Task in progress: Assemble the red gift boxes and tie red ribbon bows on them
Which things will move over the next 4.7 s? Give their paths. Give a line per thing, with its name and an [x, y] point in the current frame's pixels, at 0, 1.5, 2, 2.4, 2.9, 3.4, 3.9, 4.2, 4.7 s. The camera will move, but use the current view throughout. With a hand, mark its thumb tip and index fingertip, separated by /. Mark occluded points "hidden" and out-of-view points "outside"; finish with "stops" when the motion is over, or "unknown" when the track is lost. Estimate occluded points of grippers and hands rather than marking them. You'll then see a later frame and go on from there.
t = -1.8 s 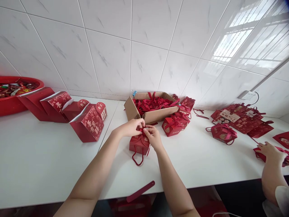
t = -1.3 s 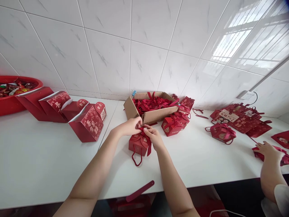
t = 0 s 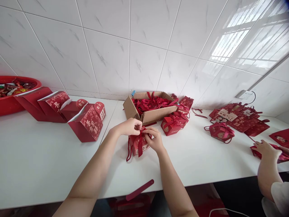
right hand: [146, 134]/[141, 134] [150, 133]/[142, 134] [150, 133]/[143, 134] [150, 133]/[143, 134] [151, 132]/[144, 132] [151, 134]/[142, 134] [151, 135]/[142, 132] [147, 137]/[139, 134] [143, 140]/[140, 137]

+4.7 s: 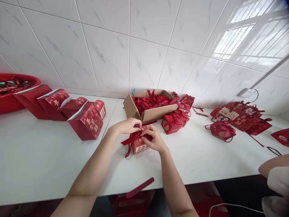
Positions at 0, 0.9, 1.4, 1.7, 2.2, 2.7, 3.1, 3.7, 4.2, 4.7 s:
left hand: [140, 130]/[140, 131] [140, 130]/[140, 131] [138, 131]/[137, 132] [137, 130]/[137, 131] [138, 128]/[137, 129] [137, 129]/[136, 129] [143, 128]/[141, 129] [144, 130]/[141, 132] [147, 130]/[145, 131] [141, 133]/[137, 132]
right hand: [143, 138]/[140, 136] [146, 139]/[143, 141] [147, 135]/[142, 131] [147, 134]/[142, 133] [149, 135]/[142, 133] [152, 128]/[151, 124] [149, 135]/[155, 142] [143, 146]/[153, 151] [153, 128]/[155, 136] [148, 131]/[144, 129]

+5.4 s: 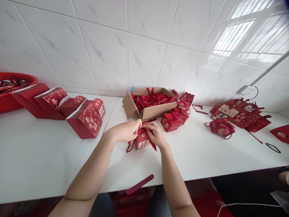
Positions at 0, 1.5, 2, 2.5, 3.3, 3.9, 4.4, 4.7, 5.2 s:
left hand: [136, 135]/[137, 133] [142, 124]/[142, 124] [141, 126]/[142, 127] [140, 126]/[143, 128] [141, 127]/[139, 128] [143, 124]/[136, 127] [141, 123]/[136, 127] [141, 124]/[136, 128] [141, 125]/[142, 123]
right hand: [148, 129]/[141, 127] [149, 130]/[142, 126] [152, 128]/[149, 124] [152, 128]/[147, 124] [153, 128]/[145, 126] [153, 130]/[142, 128] [152, 132]/[142, 132] [153, 131]/[144, 131] [152, 141]/[150, 118]

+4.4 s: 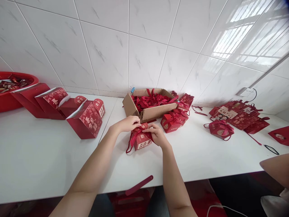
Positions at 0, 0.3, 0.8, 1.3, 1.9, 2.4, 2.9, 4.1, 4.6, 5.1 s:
small red gift box with cord handle and bow: [142, 139] [142, 139] [144, 139] [151, 134] [180, 125] [187, 121] stops
red floral gift box with gold characters: [86, 121] [86, 121] [86, 121] [86, 121] [86, 121] [86, 121] [85, 119] [140, 134] stops
small red gift box with rounded tabs: [100, 107] [100, 107] [100, 107] [100, 107] [100, 107] [100, 107] [100, 107] [100, 107] [107, 111] [114, 115]
small red gift box with rounded tabs: [73, 105] [73, 105] [73, 105] [73, 105] [73, 105] [73, 105] [73, 105] [73, 105] [95, 103] [115, 101]
left hand: [141, 124]/[136, 128] [141, 125]/[136, 128] [141, 126]/[142, 124] [133, 140]/[132, 134] [127, 136]/[128, 134] [127, 137]/[129, 130] [102, 124]/[66, 123] [94, 115]/[78, 112] unknown
right hand: [152, 132]/[142, 132] [153, 132]/[144, 132] [152, 141]/[150, 119] [154, 138]/[159, 120] [176, 125]/[192, 122] [184, 129]/[188, 126] [181, 131]/[181, 127] [144, 139]/[149, 125] [145, 137]/[149, 125] [145, 136]/[148, 125]

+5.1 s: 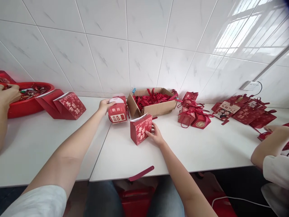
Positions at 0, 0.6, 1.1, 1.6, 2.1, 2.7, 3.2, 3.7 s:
small red gift box with rounded tabs: [118, 113] [131, 113] stops
small red gift box with rounded tabs: [118, 101] [129, 101] stops
red floral gift box with gold characters: [70, 106] [70, 106] [73, 106] [75, 106] [90, 107] [116, 107] stops
plain red gift box: [51, 103] [51, 103] [51, 103] [51, 103] [51, 103] [51, 103] [63, 105] [90, 119]
left hand: [117, 101]/[115, 101] [104, 99]/[99, 95] unknown

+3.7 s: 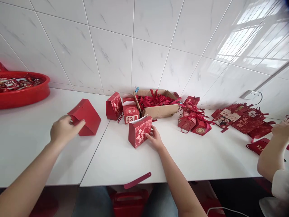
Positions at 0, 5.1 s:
red floral gift box with gold characters: [140, 131] [142, 159]
plain red gift box: [86, 118] [112, 154]
left hand: [81, 120]/[75, 121] outside
right hand: [146, 134]/[148, 125] outside

